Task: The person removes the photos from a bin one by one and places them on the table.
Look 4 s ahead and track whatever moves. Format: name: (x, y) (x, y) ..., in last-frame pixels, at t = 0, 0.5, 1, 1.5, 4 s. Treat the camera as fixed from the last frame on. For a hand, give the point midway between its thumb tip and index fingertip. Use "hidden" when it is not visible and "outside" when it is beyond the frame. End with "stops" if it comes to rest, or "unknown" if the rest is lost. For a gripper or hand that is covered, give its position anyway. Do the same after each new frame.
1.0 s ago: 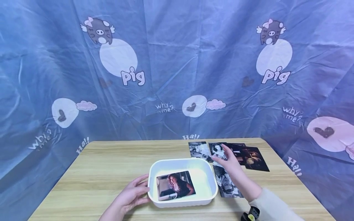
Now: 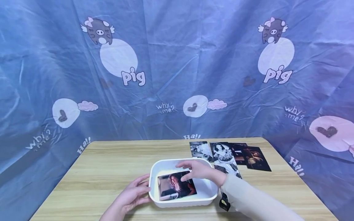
dark photo of a woman in red: (177, 185) (178, 185) (178, 186) (178, 185) (255, 181)
right hand: (182, 175) (183, 183) (183, 185) (183, 181) (271, 173)

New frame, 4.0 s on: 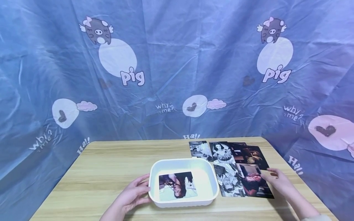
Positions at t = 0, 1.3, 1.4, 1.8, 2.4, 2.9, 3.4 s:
right hand: (271, 173) (187, 174) (186, 177) (183, 183) (183, 186) (184, 179) (188, 172)

